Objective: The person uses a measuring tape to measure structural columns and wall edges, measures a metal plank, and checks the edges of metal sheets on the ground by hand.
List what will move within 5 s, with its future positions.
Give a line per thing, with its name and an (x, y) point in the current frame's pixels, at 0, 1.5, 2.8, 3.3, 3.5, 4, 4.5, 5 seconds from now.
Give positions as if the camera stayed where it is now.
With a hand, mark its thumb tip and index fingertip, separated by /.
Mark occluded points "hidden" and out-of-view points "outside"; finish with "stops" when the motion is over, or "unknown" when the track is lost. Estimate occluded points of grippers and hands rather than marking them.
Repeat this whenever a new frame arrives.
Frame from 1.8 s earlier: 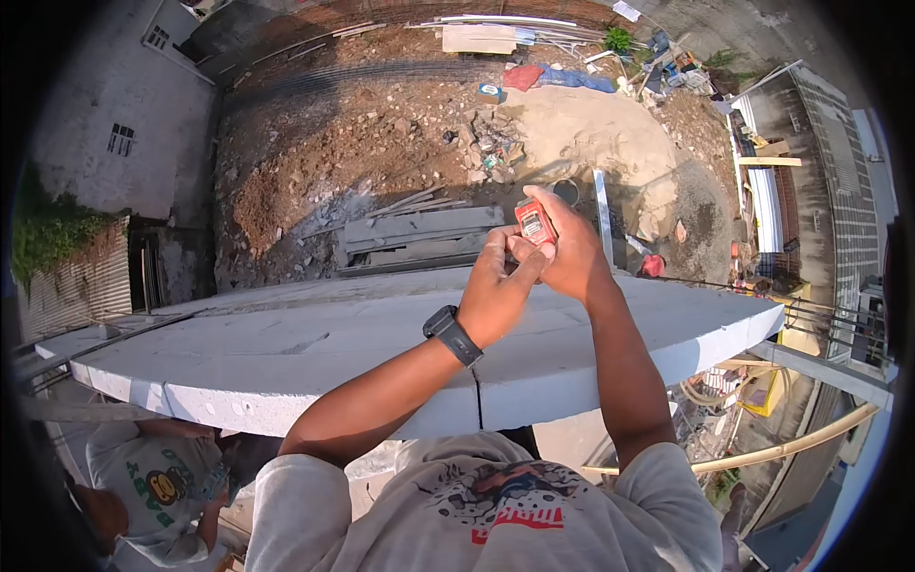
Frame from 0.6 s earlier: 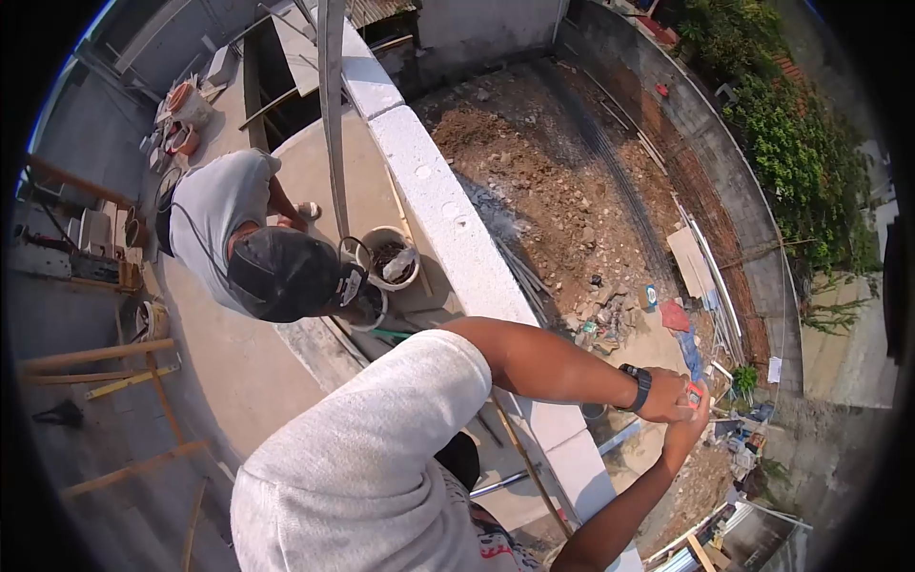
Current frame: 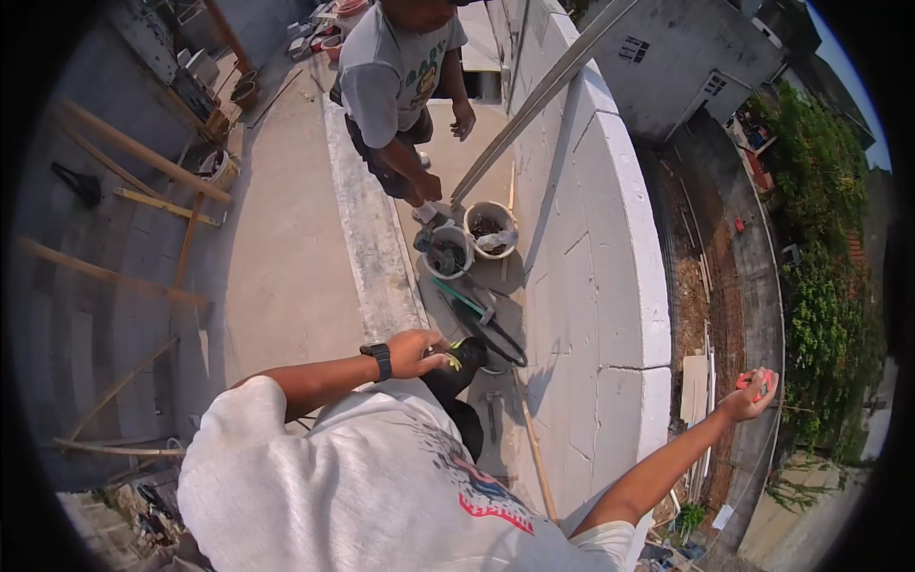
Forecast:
red tape measure: (749, 382) (460, 289) (453, 264) stops
long cement-stained metal plank: (369, 243) (369, 243) (369, 243) (369, 243) (369, 243) (369, 243) (365, 298) (359, 305)
left hand: (445, 360)/(445, 348) (326, 360)/(331, 343) (297, 392)/(301, 373) (278, 409)/(282, 400) (249, 400)/(250, 394) (306, 369)/(309, 366) (366, 342)/(365, 336) (369, 346)/(368, 342)
right hand: (762, 371)/(773, 370) (442, 261)/(454, 266) (333, 433)/(332, 437) (324, 458)/(324, 462) (316, 433)/(316, 438) (373, 402)/(375, 405) (425, 449)/(432, 464) (433, 474)/(434, 488)

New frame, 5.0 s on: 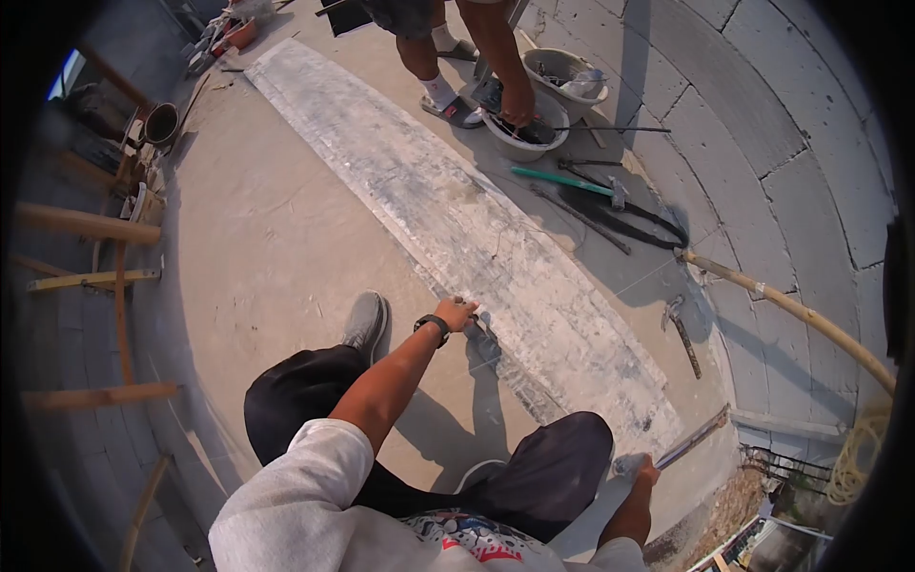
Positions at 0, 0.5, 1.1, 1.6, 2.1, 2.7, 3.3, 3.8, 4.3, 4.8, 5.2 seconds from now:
long cement-stained metal plank: (436, 222) (433, 221) (405, 202) (379, 178) (371, 179) (371, 179) (371, 179) (371, 179) (362, 173) (374, 188) (373, 198)
left hand: (476, 301)/(464, 302) (480, 304)/(466, 305) (409, 285)/(395, 287) (394, 280)/(397, 280) (317, 182)/(332, 174) (149, 449)/(156, 437) (201, 442)/(209, 429) (260, 281)/(271, 277) (389, 257)/(366, 262) (388, 258)/(393, 265) (385, 268)/(381, 274)
right hand: (647, 451)/(651, 470) (649, 454)/(644, 467) (552, 430)/(551, 436) (525, 356)/(530, 354) (692, 315)/(685, 315) (527, 295)/(523, 292) (503, 196)/(499, 189) (484, 231)/(520, 205) (488, 249)/(505, 244) (489, 320)/(522, 298) (478, 326)/(495, 310)

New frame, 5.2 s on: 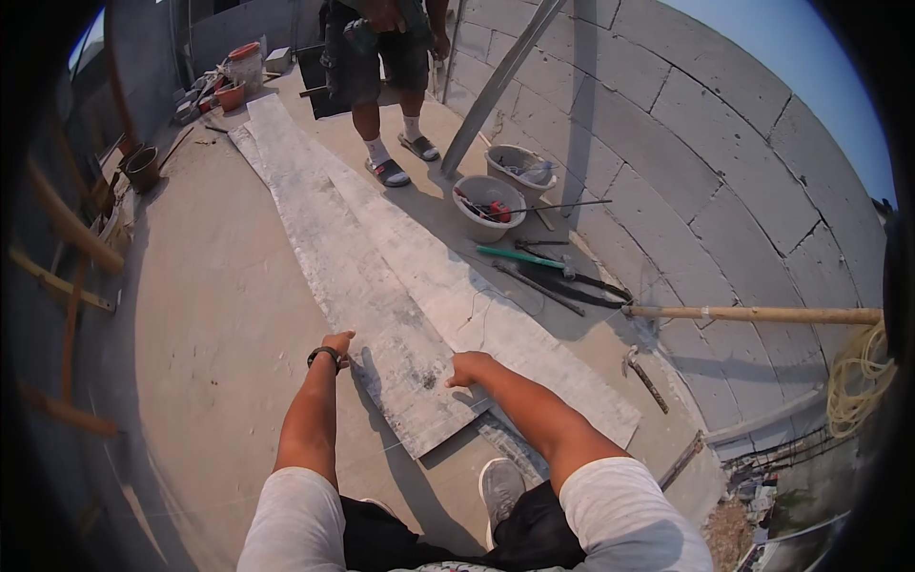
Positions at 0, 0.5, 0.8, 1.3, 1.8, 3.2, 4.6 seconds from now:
left hand: (352, 332)/(346, 340) (371, 352)/(353, 336) (361, 369)/(346, 357) (361, 367)/(347, 352) (358, 370)/(342, 356) (361, 371)/(345, 354) (365, 373)/(349, 357)
right hand: (447, 387)/(462, 373) (413, 332)/(434, 335) (418, 322)/(438, 323) (412, 321)/(431, 321) (414, 319)/(436, 322) (417, 322)/(437, 323) (421, 324)/(440, 324)

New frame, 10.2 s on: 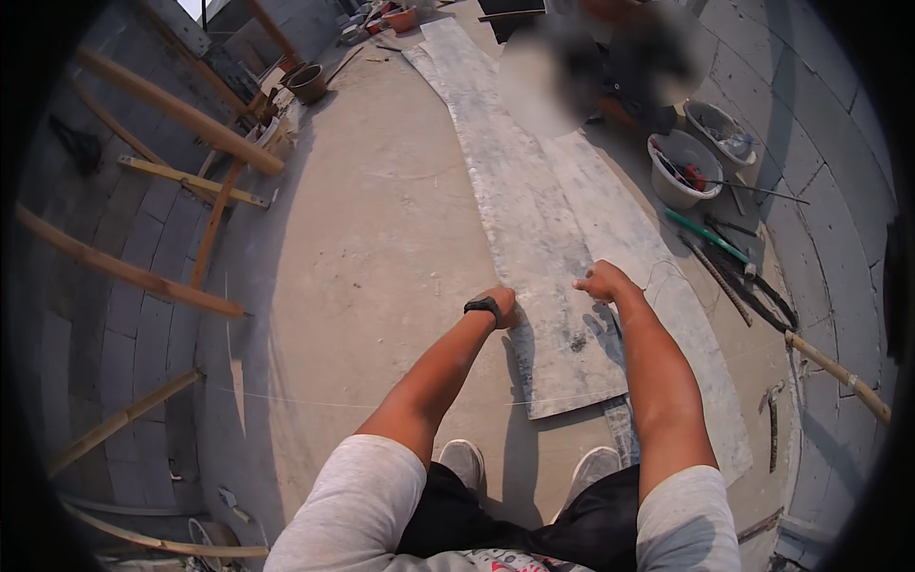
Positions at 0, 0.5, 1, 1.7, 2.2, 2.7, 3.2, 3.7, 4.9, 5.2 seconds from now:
long cement-stained metal plank: (519, 200) (522, 201) (519, 204) (513, 204) (514, 203) (518, 203) (517, 207) (515, 202) (495, 195) (498, 198)
left hand: (515, 316)/(504, 306) (514, 328)/(505, 312) (519, 331)/(509, 314) (519, 327)/(512, 312) (518, 328)/(511, 312) (519, 326)/(510, 312) (519, 326)/(509, 313) (519, 325)/(513, 312) (528, 331)/(528, 316) (526, 327)/(524, 320)

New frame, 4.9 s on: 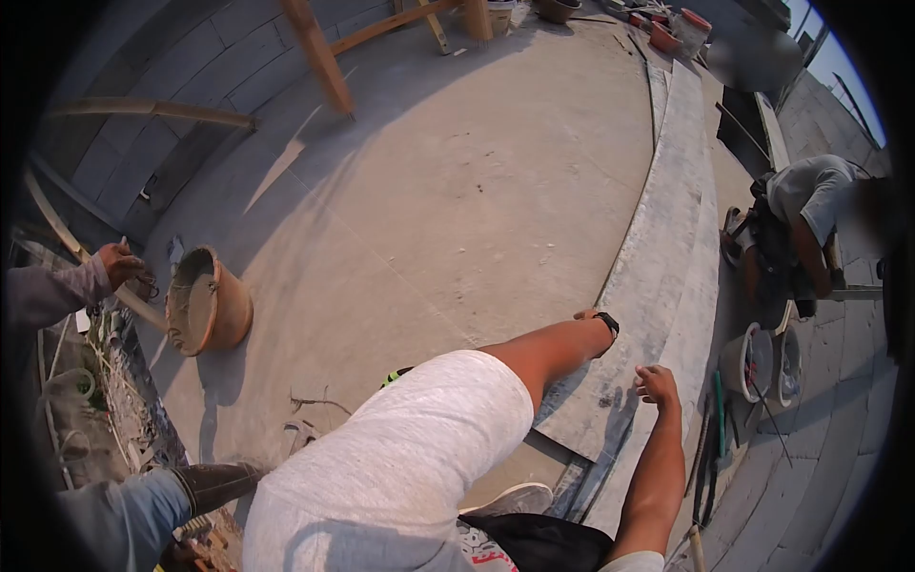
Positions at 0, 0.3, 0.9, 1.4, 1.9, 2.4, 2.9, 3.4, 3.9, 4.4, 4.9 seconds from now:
long cement-stained metal plank: (658, 250) (659, 255) (665, 258) (669, 263) stops
right hand: (637, 367)/(638, 374) (635, 362)/(636, 370) (644, 369)/(645, 378) (654, 374)/(653, 390) (654, 375)/(654, 384) (654, 375)/(654, 385) (652, 374)/(652, 390) stops

